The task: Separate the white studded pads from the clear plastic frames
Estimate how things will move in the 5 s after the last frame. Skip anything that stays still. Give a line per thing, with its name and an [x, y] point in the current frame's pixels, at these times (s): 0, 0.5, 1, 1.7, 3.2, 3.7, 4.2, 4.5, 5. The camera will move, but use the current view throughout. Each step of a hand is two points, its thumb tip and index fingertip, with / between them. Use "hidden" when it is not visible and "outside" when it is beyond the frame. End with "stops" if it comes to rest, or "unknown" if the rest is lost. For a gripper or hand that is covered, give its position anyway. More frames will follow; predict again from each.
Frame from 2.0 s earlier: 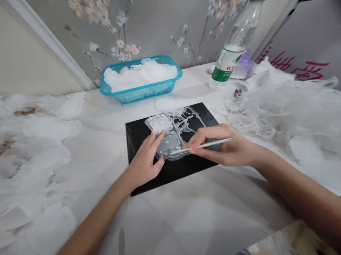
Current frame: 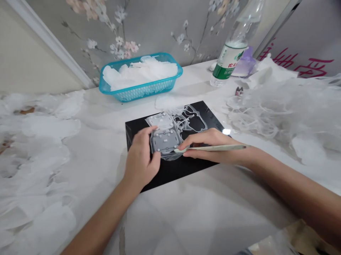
white utility knife: [210, 148] [208, 144] [210, 144] [214, 138] [211, 138] [207, 139] [210, 143] [218, 138] [216, 137]
left hand: [152, 150]/[155, 128] [162, 151]/[171, 136] [166, 152]/[173, 136] [165, 152]/[173, 136] [166, 155]/[177, 147] [162, 161]/[177, 160] [158, 162]/[177, 158] [157, 162]/[177, 158] [159, 163]/[179, 152]
right hand: [185, 155]/[181, 153] [185, 152]/[182, 151] [185, 152]/[182, 156] [193, 149]/[189, 150] [194, 148]/[190, 150] [187, 150]/[184, 150] [188, 152]/[183, 153] [197, 148]/[193, 151] [195, 148]/[192, 151]

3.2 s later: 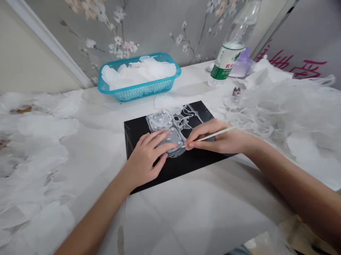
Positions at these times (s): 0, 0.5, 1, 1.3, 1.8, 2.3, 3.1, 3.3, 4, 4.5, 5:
left hand: [165, 154]/[175, 146] [161, 160]/[175, 158] [157, 161]/[175, 157] [155, 160]/[175, 157] [158, 162]/[177, 151] [158, 162]/[177, 154] stops
right hand: [192, 146]/[188, 149] [185, 148]/[182, 149] [186, 151]/[181, 152] [195, 146]/[191, 150] [193, 147]/[190, 149] [190, 143]/[189, 144] [189, 147]/[187, 149] [193, 146]/[190, 149] [189, 148]/[187, 151] [190, 148]/[188, 150] [192, 147]/[190, 150]

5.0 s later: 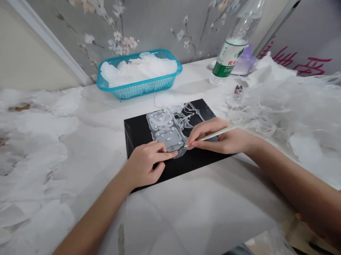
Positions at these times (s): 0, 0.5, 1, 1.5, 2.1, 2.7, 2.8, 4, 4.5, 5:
white utility knife: [213, 135] [212, 118] [214, 117] stops
white studded pad: [160, 119] [160, 119] [162, 121] [163, 129] [167, 143] [169, 148] [169, 148] [176, 147] [190, 135] [194, 140]
white studded pad: [169, 139] [169, 139] [168, 143] [172, 155] [173, 164] [175, 165] stops
clear plastic frame: [180, 123] [180, 123] [181, 129] [181, 124] [182, 125] [181, 126] [181, 127] [182, 127] [175, 134] [178, 131]
left hand: [159, 159]/[179, 155] [155, 154]/[170, 150] [163, 144]/[156, 121] [163, 144]/[153, 118] [175, 155]/[170, 136] [176, 161]/[175, 144] [176, 160]/[175, 143] [174, 154]/[169, 149] [163, 155]/[165, 147] [174, 151]/[174, 149]
right hand: [193, 146]/[190, 149] [215, 113]/[205, 106] [188, 131]/[177, 122] [187, 142]/[175, 142] [180, 154]/[178, 150] [184, 146]/[184, 150] [184, 144]/[184, 149] [181, 149]/[183, 150] [195, 122]/[196, 128] [184, 142]/[184, 143]

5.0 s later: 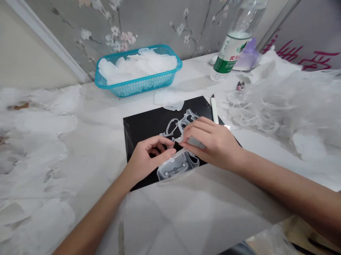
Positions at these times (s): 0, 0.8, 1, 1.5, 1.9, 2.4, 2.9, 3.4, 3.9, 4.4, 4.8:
white studded pad: [194, 139] [205, 119] [208, 114] [196, 107] stops
white studded pad: [175, 166] [183, 151] [185, 151] [177, 149] [174, 153] [178, 152] [176, 138] [170, 141] stops
clear plastic frame: [177, 130] [177, 131] [178, 132] [178, 129] [166, 134] [170, 129] [169, 125] [174, 126] stops
left hand: [174, 150]/[174, 147] [167, 150]/[146, 157] [160, 156]/[144, 158] [159, 139]/[150, 144] [145, 155]/[137, 148] [140, 132]/[134, 125] [136, 128]/[136, 122] [175, 153]/[175, 153] [174, 153]/[173, 157] [177, 158]/[175, 159] [176, 158]/[175, 161]
right hand: [183, 141]/[184, 141] [213, 103]/[216, 107] [218, 101]/[223, 103] [191, 122]/[189, 112] [181, 160]/[170, 142] [194, 153]/[180, 154] [187, 140]/[188, 145] [183, 150]/[176, 150] [180, 153]/[182, 149] [180, 153]/[180, 150] [181, 149]/[181, 151]

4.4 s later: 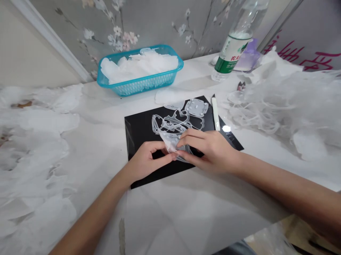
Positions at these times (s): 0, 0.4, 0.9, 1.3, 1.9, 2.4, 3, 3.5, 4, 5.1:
white studded pad: [172, 142] [172, 141] [185, 125] [181, 133] [170, 147] [171, 135] [192, 117] [185, 118] [181, 130] [200, 112]
clear plastic frame: [175, 125] [174, 125] [172, 131] [172, 134] [173, 129] [178, 129] [176, 135] [171, 133] [170, 130] [172, 131]
left hand: [177, 156]/[176, 157] [177, 156]/[176, 160] [171, 156]/[162, 162] [174, 153]/[170, 154] [177, 156]/[171, 161] [172, 159]/[167, 165] [163, 157]/[152, 158] [159, 136]/[147, 126] [169, 143]/[168, 144] [153, 146]/[146, 153]
right hand: [180, 151]/[180, 149] [181, 147]/[181, 149] [200, 118]/[203, 125] [190, 132]/[192, 137] [176, 157]/[181, 151] [186, 138]/[188, 142] [206, 107]/[210, 112] [197, 114]/[200, 117] [189, 123]/[188, 129] [210, 108]/[221, 101]

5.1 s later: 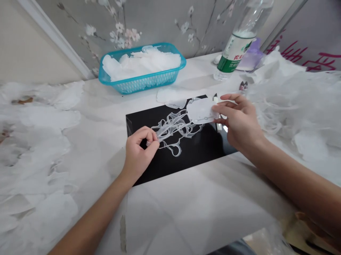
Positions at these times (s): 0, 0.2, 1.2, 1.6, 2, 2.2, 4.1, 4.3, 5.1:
white studded pad: [202, 110] [203, 110] [190, 139] [190, 136] [190, 135] [197, 126] [169, 131] stops
clear plastic frame: [174, 129] [172, 129] [170, 132] [169, 133] [169, 134] [171, 136] [165, 146] [163, 148] [160, 147]
left hand: [155, 144]/[147, 151] [149, 144]/[139, 152] [173, 147]/[177, 132] [166, 142]/[165, 148] [161, 144]/[160, 149] [158, 143]/[156, 149] [157, 128]/[162, 140] [157, 129]/[162, 141] [157, 132]/[161, 142]
right hand: [213, 107]/[223, 100] [213, 106]/[224, 101] [191, 131]/[190, 126] [190, 124]/[193, 125] [192, 122]/[194, 123] [200, 114]/[203, 115] unknown

